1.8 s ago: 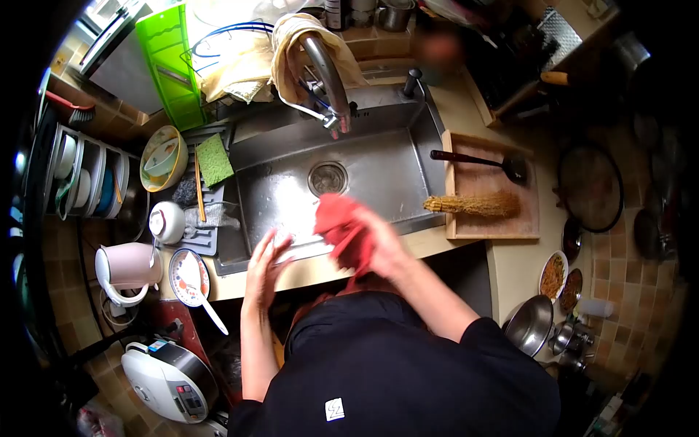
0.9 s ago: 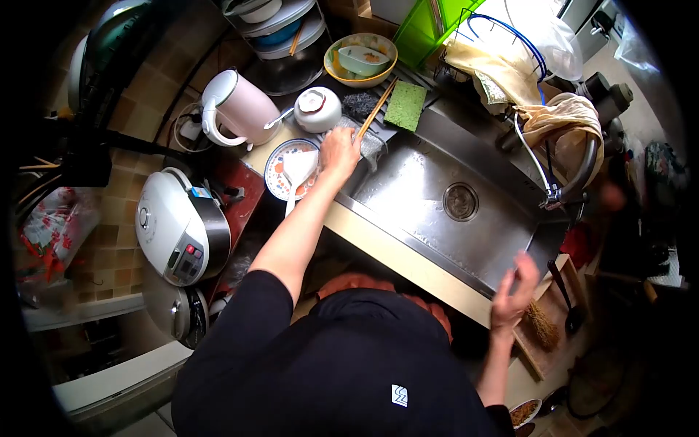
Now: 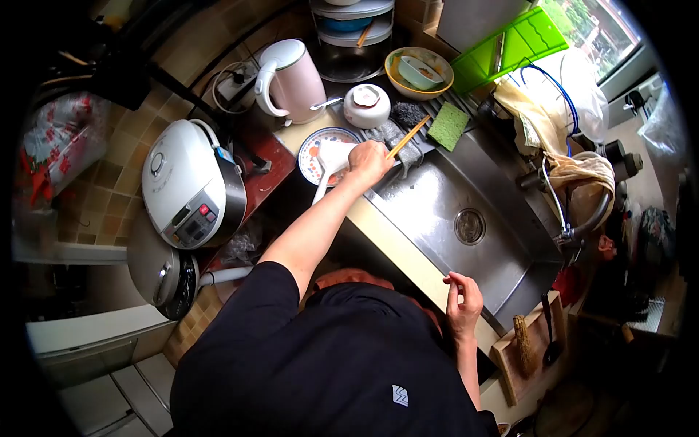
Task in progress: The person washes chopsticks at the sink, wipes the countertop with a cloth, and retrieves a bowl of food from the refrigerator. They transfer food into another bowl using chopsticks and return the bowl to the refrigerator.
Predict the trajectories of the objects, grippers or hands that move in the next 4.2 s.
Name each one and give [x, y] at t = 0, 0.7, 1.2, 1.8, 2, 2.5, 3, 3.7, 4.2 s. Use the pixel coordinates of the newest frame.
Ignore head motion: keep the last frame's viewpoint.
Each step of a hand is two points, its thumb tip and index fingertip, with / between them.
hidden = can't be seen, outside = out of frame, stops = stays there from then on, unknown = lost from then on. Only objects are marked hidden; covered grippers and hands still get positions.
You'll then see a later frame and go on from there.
pair of wooden chopsticks: [406, 139] [424, 138] [455, 244] [514, 249] [511, 337] outside outside outside outside
left hand: [392, 160]/[384, 159] [421, 168]/[411, 171] [450, 272]/[441, 280] [410, 251]/[416, 250] [432, 275]/[435, 275] [440, 387]/[440, 385] outside outside outside
right hand: [456, 282]/[455, 275] [460, 299]/[460, 292] [442, 251]/[449, 250] [517, 250]/[506, 248] [512, 339]/[496, 327] outside outside outside outside

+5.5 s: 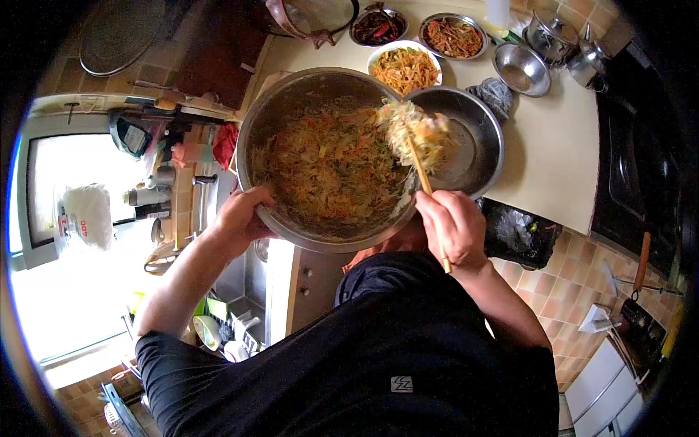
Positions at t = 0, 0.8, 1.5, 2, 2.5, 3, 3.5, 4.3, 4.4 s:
pair of wooden chopsticks: [426, 191] [372, 210] [451, 192] [403, 205] [373, 198] [434, 209] [412, 221] [413, 212] [404, 212]
large steel bowl of shredded vegetables: [331, 160] [332, 175] [336, 177] [330, 171] [334, 175] [338, 177] [337, 168] [332, 169] [331, 170]
left hand: [270, 195]/[280, 197] [269, 216]/[277, 215] [274, 213]/[280, 214] [266, 212]/[274, 213] [266, 212]/[272, 214] [271, 211]/[278, 212] [266, 206]/[266, 207] [261, 204]/[259, 204] [261, 204]/[258, 205]
right hand: [423, 209]/[424, 197] [372, 209]/[369, 203] [445, 206]/[450, 198] [399, 212]/[402, 209] [368, 201]/[374, 198] [427, 216]/[431, 208] [407, 224]/[410, 222] [411, 229]/[416, 220] [397, 220]/[404, 214]

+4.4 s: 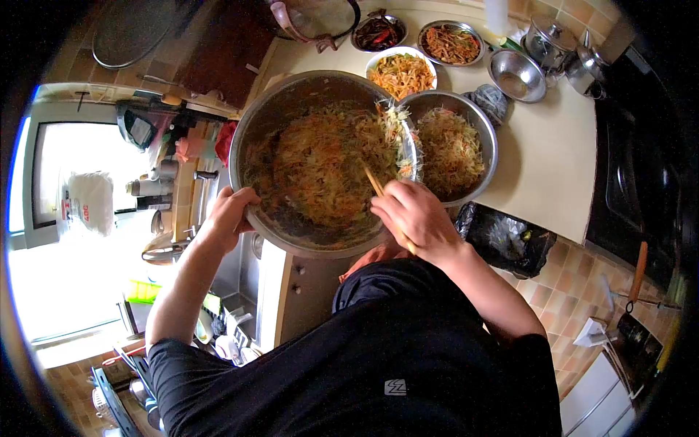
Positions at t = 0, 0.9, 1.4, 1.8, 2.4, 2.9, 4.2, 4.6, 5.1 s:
pair of wooden chopsticks: [388, 205] [408, 215] [387, 207] [425, 193] [479, 180] [435, 204] [307, 178] [307, 178] hidden
large steel bowl of shredded vegetables: [323, 164] [322, 163] [318, 174] [319, 173] [311, 169] [315, 130] [402, 130] [454, 129] [508, 145]
left hand: [255, 191]/[254, 193] [255, 199]/[252, 197] [254, 208]/[253, 207] [254, 203]/[251, 204] [283, 226]/[292, 214] [299, 201]/[311, 188] [358, 207]/[357, 191] [399, 163]/[395, 155] [468, 134]/[462, 130]
right hand: [381, 213]/[388, 207] [401, 219]/[408, 215] [385, 213]/[387, 206] [430, 208]/[433, 203] [481, 183]/[483, 182] [438, 191]/[441, 186] [575, 162]/[552, 106] [566, 161]/[565, 133] [553, 155]/[559, 143]

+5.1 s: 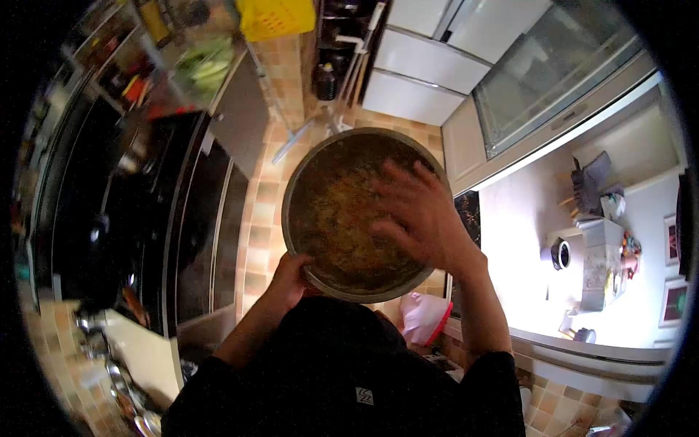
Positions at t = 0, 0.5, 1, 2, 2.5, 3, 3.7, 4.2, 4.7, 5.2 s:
large steel bowl of shredded vegetables: [366, 214] [387, 185] [335, 180] [370, 128] [400, 114] [412, 103] [451, 62] [453, 67] stops
white right-hinged refrigerator door: [497, 24] [497, 24] [497, 24] [509, 7] [563, 83] [553, 21] stops
white left-hinged refrigerator door: [417, 15] [417, 15] [417, 15] [417, 15] [417, 15] [417, 15] [417, 15] outside outside outside
left hand: [310, 258]/[312, 248] [331, 211]/[333, 206] [297, 221]/[298, 217] [333, 156]/[332, 152] [356, 134]/[358, 137] [369, 116]/[367, 117] [346, 60]/[369, 83] [394, 10]/[413, 20] [368, 24]/[390, 32] [271, 42]/[276, 38]
right hand: [382, 225]/[386, 187] [463, 178]/[463, 147] [497, 92]/[495, 89] [497, 48]/[489, 50] [573, 169]/[567, 163] [497, 148]/[498, 147] [498, 104]/[500, 99] [507, 106]/[506, 102] [508, 110]/[505, 103] [521, 106]/[513, 102]

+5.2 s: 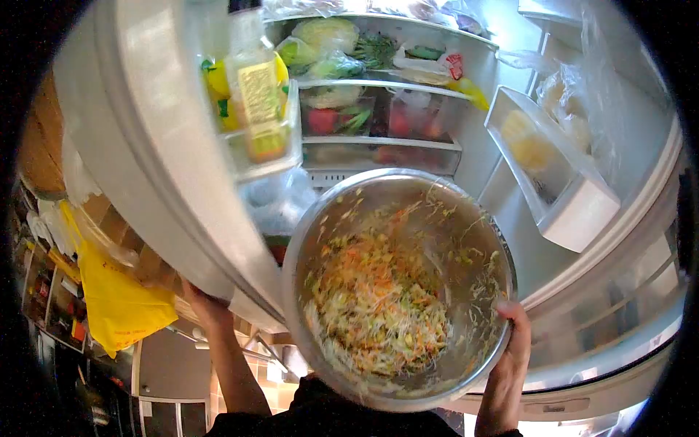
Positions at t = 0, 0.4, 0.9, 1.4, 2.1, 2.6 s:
large steel bowl of shredded vegetables: [399, 290] [405, 172] [418, 85] [425, 59] stops
white left-hinged refrigerator door: [186, 164] [173, 160] [178, 142] [170, 144] [156, 155] [167, 151]
left hand: [182, 274]/[194, 254] [164, 271]/[173, 256] [176, 275]/[179, 266] [175, 285]/[181, 274] [171, 297]/[176, 284] [185, 299]/[186, 287]
right hand: [504, 306]/[495, 289] [488, 207]/[479, 198] [486, 94]/[493, 99] [473, 61]/[475, 64] [465, 67]/[467, 74] [444, 100]/[453, 94]

